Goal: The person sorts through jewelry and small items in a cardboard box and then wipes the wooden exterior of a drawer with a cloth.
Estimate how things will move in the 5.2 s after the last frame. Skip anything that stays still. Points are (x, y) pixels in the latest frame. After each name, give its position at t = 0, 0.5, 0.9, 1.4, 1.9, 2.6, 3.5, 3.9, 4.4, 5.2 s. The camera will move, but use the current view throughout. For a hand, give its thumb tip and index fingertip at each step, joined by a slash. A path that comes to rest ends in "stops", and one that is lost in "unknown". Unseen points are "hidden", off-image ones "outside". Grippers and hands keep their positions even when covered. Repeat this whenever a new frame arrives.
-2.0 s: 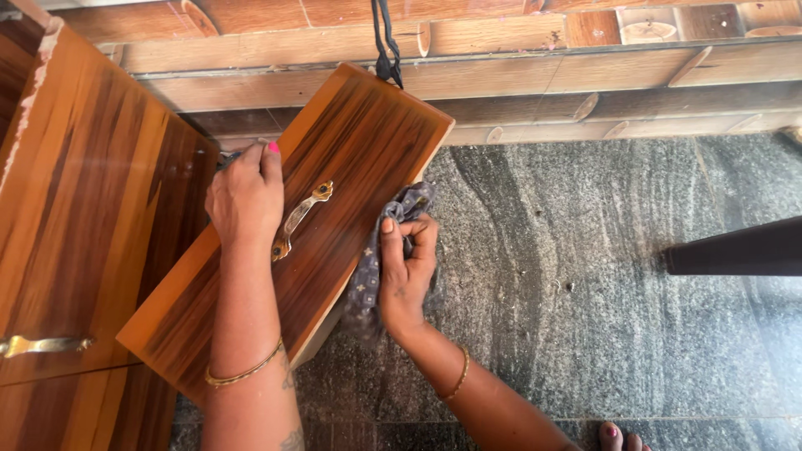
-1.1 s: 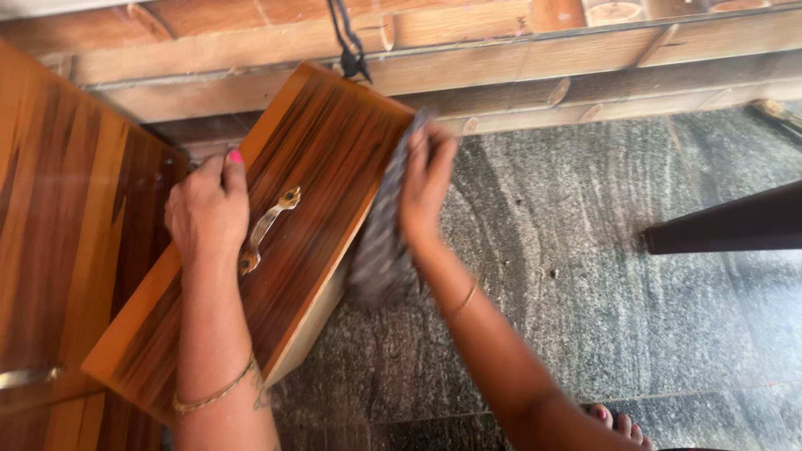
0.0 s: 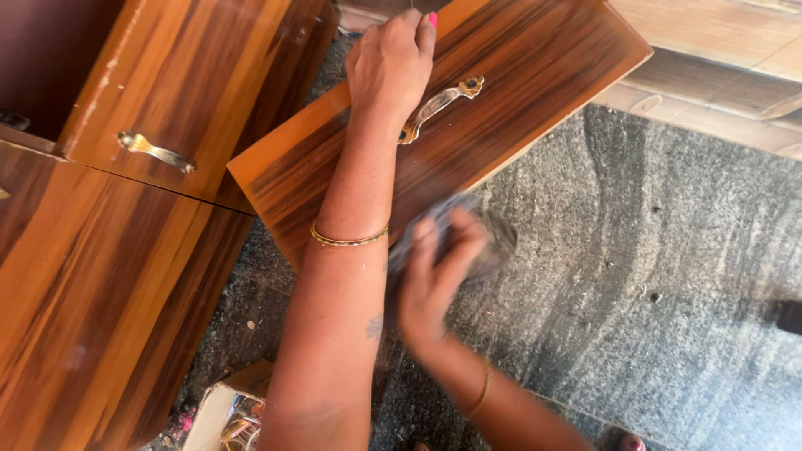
wooden drawer with metal handle: (445, 123) (459, 119) (429, 133) (430, 135) (431, 142) (414, 143) (410, 141) (412, 146) (425, 135) (414, 137)
dark patterned cloth: (464, 238) (387, 273) (355, 312) (388, 296) (388, 294) (536, 173) (514, 214) (558, 181) (491, 241) (401, 303)
left hand: (432, 15)/(417, 37) (358, 92)/(326, 82) (308, 96)/(287, 124) (312, 94)/(289, 120) (313, 95)/(288, 122) (320, 102)/(287, 105) (312, 105)/(273, 114) (314, 109)/(277, 113) (314, 98)/(281, 104) (311, 102)/(283, 133)
right hand: (435, 219)/(457, 210) (411, 221)/(442, 215) (288, 304)/(314, 289) (337, 285)/(338, 260) (319, 297)/(337, 270) (538, 148)/(563, 119) (495, 163)/(523, 147) (533, 124)/(576, 81) (449, 195)/(480, 175) (339, 308)/(375, 256)

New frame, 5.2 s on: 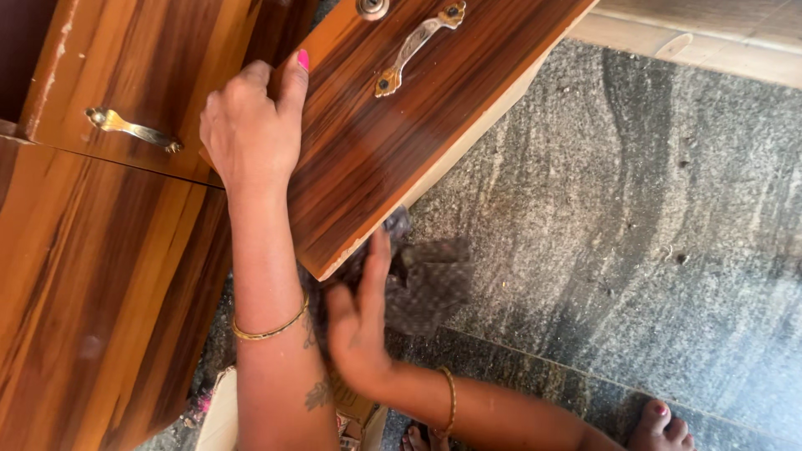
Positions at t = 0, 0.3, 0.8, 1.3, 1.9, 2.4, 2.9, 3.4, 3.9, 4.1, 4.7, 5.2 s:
wooden drawer with metal handle: (420, 94) (431, 98) (439, 124) (520, 134) (494, 124) (518, 117) (528, 107) (576, 55) (480, 122) (503, 113) (469, 137) (525, 49)
dark patterned cloth: (411, 276) (422, 242) (531, 180) (594, 225) (575, 220) (529, 231) (514, 322) (443, 313) (565, 189) (687, 48) (600, 194) (711, 94)
left hand: (302, 56)/(274, 94) (305, 63)/(277, 94) (306, 96)/(272, 107) (296, 176)/(301, 196) (328, 205)/(348, 182) (285, 135)/(323, 109) (211, 79)/(323, 110) (286, 103)/(318, 88) (221, 74)/(315, 110) (220, 81)/(315, 112) (192, 80)/(302, 116) (201, 82)/(300, 111)
right hand: (346, 283)/(381, 227) (394, 245)/(419, 205) (627, 47)/(592, 41) (625, 152)/(671, 79) (467, 282)/(516, 229) (429, 276)/(489, 274) (481, 353)/(528, 293) (296, 138)/(278, 71) (654, 95)/(568, 77) outside (603, 67)/(550, 77) (443, 168)/(387, 177)

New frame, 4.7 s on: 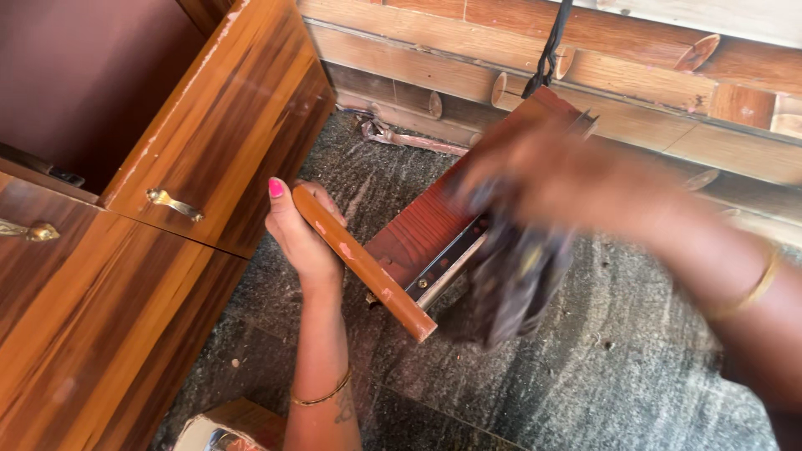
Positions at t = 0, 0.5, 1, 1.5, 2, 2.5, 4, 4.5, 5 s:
wooden drawer with metal handle: (432, 228) (470, 175) (433, 218) (433, 217) (440, 214) stops
dark patterned cloth: (514, 269) (563, 214) (549, 211) (542, 222) (618, 154) (594, 204) (600, 174) (600, 180) (599, 182)
left hand: (263, 188)/(323, 209) (265, 187)/(322, 205) (263, 191)/(314, 204) (260, 187)/(314, 208) (261, 188)/(313, 208) (257, 189)/(311, 208) (257, 187)/(308, 201) stops
right hand: (509, 193)/(479, 196) (413, 248)/(376, 251) (578, 97)/(571, 97) (560, 164)/(514, 142) (626, 115)/(601, 101) (592, 130)/(588, 107) (613, 97)/(574, 93) (613, 106)/(574, 94) (608, 104)/(577, 98)

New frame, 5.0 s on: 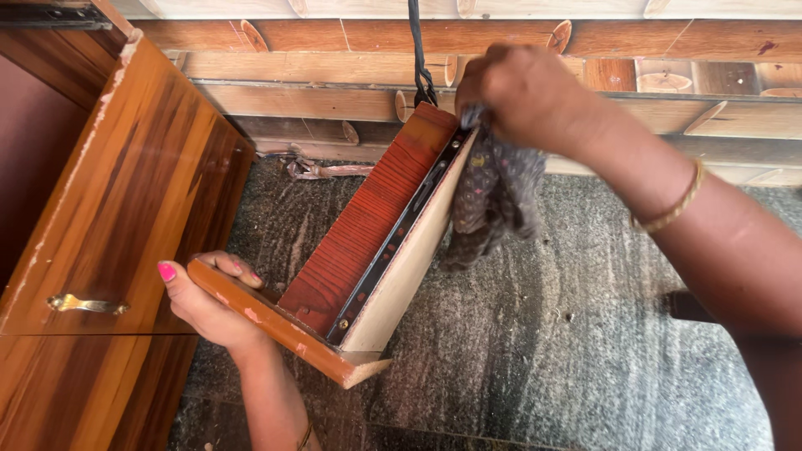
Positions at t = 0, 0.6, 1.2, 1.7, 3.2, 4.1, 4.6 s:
wooden drawer with metal handle: (363, 244) (357, 247) (357, 246) (364, 250) (374, 255) stops
dark patterned cloth: (495, 185) (491, 196) (477, 213) (478, 207) (484, 184) (480, 190) (480, 192)
left hand: (153, 278)/(225, 272) (155, 276)/(221, 270) (154, 272)/(218, 266) (150, 259)/(169, 253) (402, 218)/(408, 170) (415, 199)/(416, 164) (414, 192)/(414, 160)
right hand: (482, 113)/(452, 113) (484, 112)/(445, 120) (473, 149)/(437, 149) (484, 146)/(450, 138) (485, 129)/(461, 115) stops

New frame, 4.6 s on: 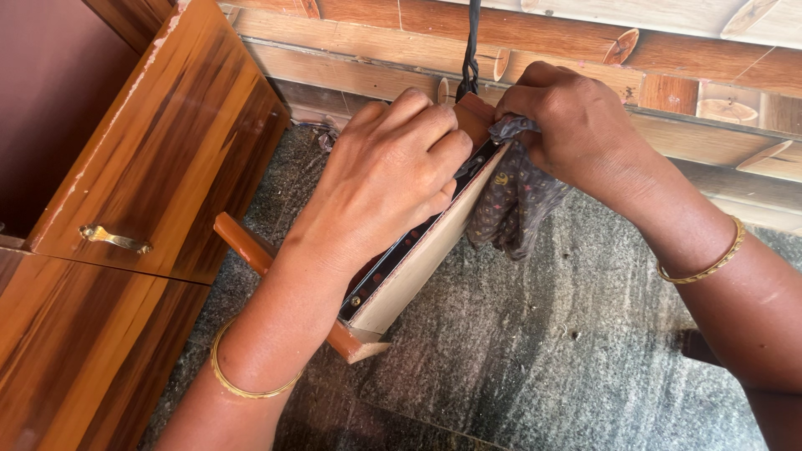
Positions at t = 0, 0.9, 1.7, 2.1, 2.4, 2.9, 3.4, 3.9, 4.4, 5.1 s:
wooden drawer with metal handle: (395, 244) (390, 242) (387, 240) (384, 236) (386, 237) (400, 207) (397, 210) (392, 215) (414, 287) (375, 287)
dark patterned cloth: (514, 194) (512, 192) (492, 224) (487, 228) (462, 256) (406, 306) (424, 245) (411, 320) (381, 376) (380, 369)
left hand: (449, 183)/(455, 150) (424, 196)/(437, 201) (413, 143)/(417, 141) (408, 136)/(417, 129) (412, 132)/(416, 123) (400, 114)/(404, 108) (400, 107)/(402, 97) (320, 250)/(247, 211) (300, 316)/(266, 197) (289, 276)/(264, 196)
right hand: (531, 136)/(506, 112) (530, 138)/(507, 117) (507, 160)/(473, 147) (477, 187)/(442, 183) (477, 188)/(439, 174) (407, 279)/(356, 280) (404, 293)/(357, 301) (417, 286)/(379, 258) (397, 332)/(372, 297) (408, 332)/(374, 298)

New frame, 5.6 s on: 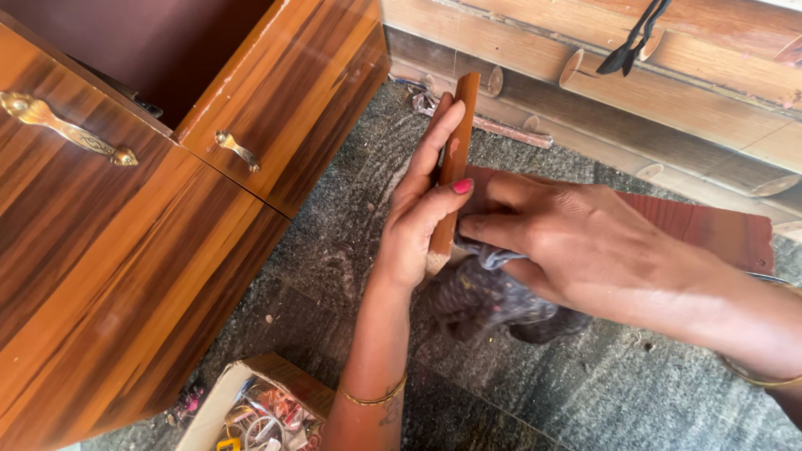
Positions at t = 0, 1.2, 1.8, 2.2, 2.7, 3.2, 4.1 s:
wooden drawer with metal handle: (576, 232) (610, 235) (611, 237) (615, 232) (605, 231) (609, 240) (593, 238)
dark patterned cloth: (501, 298) (507, 310) (495, 309) (532, 312) (505, 304) (557, 293) (585, 329)
right hand: (513, 261)/(471, 228) (489, 264)/(471, 238) (529, 223)/(500, 214) (511, 226)/(490, 206) (532, 264)/(513, 239) (523, 207)/(527, 192) (566, 207)/(534, 196)

